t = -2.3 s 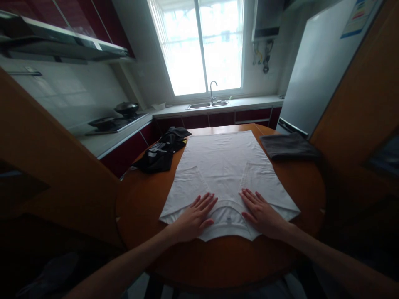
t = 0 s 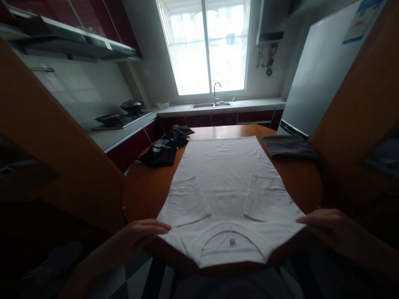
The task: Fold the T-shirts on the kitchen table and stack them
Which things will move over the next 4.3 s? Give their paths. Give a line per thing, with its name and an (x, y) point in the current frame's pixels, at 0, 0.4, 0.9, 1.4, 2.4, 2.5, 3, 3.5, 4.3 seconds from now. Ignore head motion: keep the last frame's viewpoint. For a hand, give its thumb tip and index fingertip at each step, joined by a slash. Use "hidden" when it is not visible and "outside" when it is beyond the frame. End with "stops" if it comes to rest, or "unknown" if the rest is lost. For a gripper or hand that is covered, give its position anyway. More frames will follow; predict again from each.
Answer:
white T-shirt: (226, 189) (225, 176) (225, 172) (225, 166) (225, 164) stops
left hand: (154, 232)/(169, 232) (169, 195)/(173, 195) (180, 184)/(179, 183) (183, 161)/(181, 161) (188, 162)/(187, 160) (191, 161)/(191, 157) (224, 169)/(222, 162) (224, 170)/(225, 162) (196, 168)/(195, 162)
right hand: (304, 224)/(296, 223) (285, 185)/(284, 187) (269, 176)/(270, 180) (263, 153)/(265, 156) (260, 158)/(261, 160) (260, 156)/(261, 157) (225, 169)/(228, 161) (233, 166)/(237, 159) (246, 165)/(249, 159)

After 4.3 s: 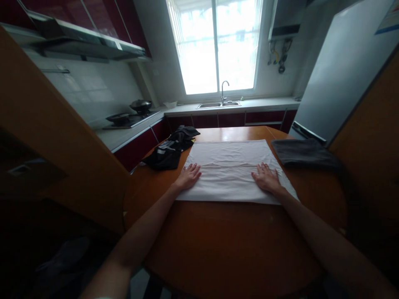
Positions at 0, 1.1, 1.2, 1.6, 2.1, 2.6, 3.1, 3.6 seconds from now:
left hand: (201, 173)/(200, 166) (197, 191)/(197, 180) (190, 192)/(190, 182) (208, 187)/(207, 174) (234, 193)/(235, 181) (210, 194)/(212, 179) (181, 202)/(183, 186) (172, 200)/(180, 195)
right hand: (254, 173)/(258, 166) (261, 189)/(264, 178) (273, 191)/(276, 180) (261, 183)/(263, 171) (237, 191)/(235, 179) (258, 193)/(259, 181) (280, 196)/(276, 184) (293, 205)/(284, 200)

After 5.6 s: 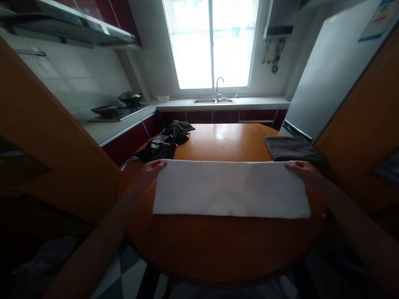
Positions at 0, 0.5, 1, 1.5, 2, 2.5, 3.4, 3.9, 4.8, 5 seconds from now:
white T-shirt: (229, 189) (228, 181) stops
left hand: (168, 163)/(171, 165) (182, 161)/(180, 164) (183, 160)/(181, 164) (182, 159)/(181, 163) (184, 161)/(181, 163) (184, 160)/(181, 163) (227, 175)/(226, 166) stops
right hand: (284, 165)/(283, 169) (268, 161)/(269, 164) (267, 161)/(269, 164) (268, 159)/(270, 162) (267, 161)/(270, 165) (266, 162)/(268, 163) (227, 175)/(226, 166) (231, 170)/(233, 162) stops

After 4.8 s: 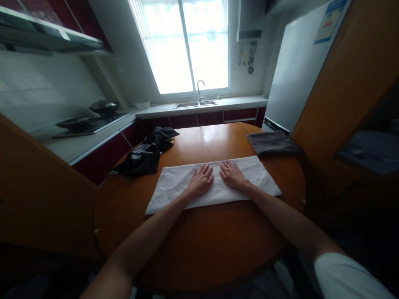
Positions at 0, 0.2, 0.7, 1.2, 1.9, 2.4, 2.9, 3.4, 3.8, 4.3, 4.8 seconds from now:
left hand: (213, 177)/(213, 168) (213, 175)/(213, 167) (184, 175)/(182, 167) (187, 172)/(184, 164) (208, 185)/(210, 175) (208, 185)/(210, 175) (211, 196)/(212, 183) (180, 189)/(178, 179) (216, 174)/(213, 165) stops
right hand: (220, 172)/(220, 164) (221, 171)/(222, 163) (227, 167)/(229, 159) (230, 163)/(232, 155) (211, 189)/(212, 176) (236, 180)/(236, 169) (241, 178)/(241, 169) (241, 178)/(241, 169) (241, 178)/(241, 169) (245, 175)/(244, 168) (257, 169)/(259, 163)

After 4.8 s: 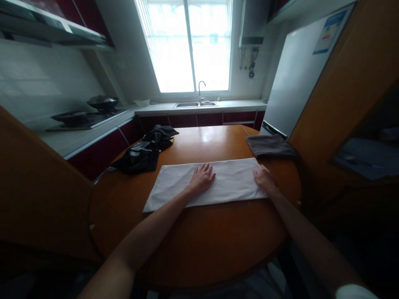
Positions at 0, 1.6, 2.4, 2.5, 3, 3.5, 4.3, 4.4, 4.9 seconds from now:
white T-shirt: (211, 183) (197, 181) (198, 181) (194, 180) (182, 185) (178, 186) (183, 186) stops
left hand: (215, 174)/(212, 167) (214, 169)/(213, 158) (202, 160)/(199, 149) (191, 159)/(188, 148) (166, 179)/(164, 172) (163, 178)/(162, 171) (180, 173)/(180, 166) (180, 174)/(180, 166) (177, 174)/(179, 167)
right hand: (255, 170)/(257, 165) (211, 174)/(212, 159) (225, 160)/(220, 158) (218, 164)/(212, 162) (197, 209)/(187, 198) (194, 203)/(185, 203) (192, 223)/(180, 206) (193, 225)/(181, 206) (173, 180)/(175, 169)

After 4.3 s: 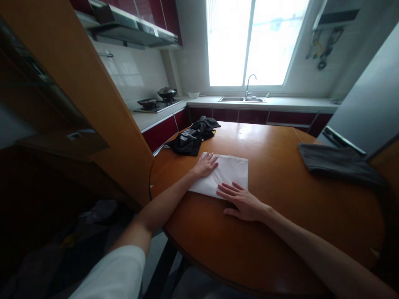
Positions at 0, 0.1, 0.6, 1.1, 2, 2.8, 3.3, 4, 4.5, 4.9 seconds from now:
white T-shirt: (223, 174) (223, 174) (223, 174) (223, 174) (223, 174) (220, 176) (221, 174) (239, 179) (242, 179) (232, 176)
left hand: (218, 163)/(218, 156) (218, 164)/(218, 156) (214, 163)/(217, 157) (215, 162)/(218, 156) (201, 157)/(199, 157) (203, 167)/(199, 165) (211, 158)/(210, 154) (237, 182)/(242, 164) (238, 176)/(240, 163) (222, 161)/(221, 154)
right hand: (224, 214)/(216, 193) (225, 216)/(216, 194) (212, 168)/(214, 158) (241, 160)/(245, 154) (255, 173)/(251, 170) (242, 182)/(236, 180) (240, 179)/(235, 177) (235, 176)/(235, 177) (235, 176)/(233, 172) (224, 172)/(219, 161)

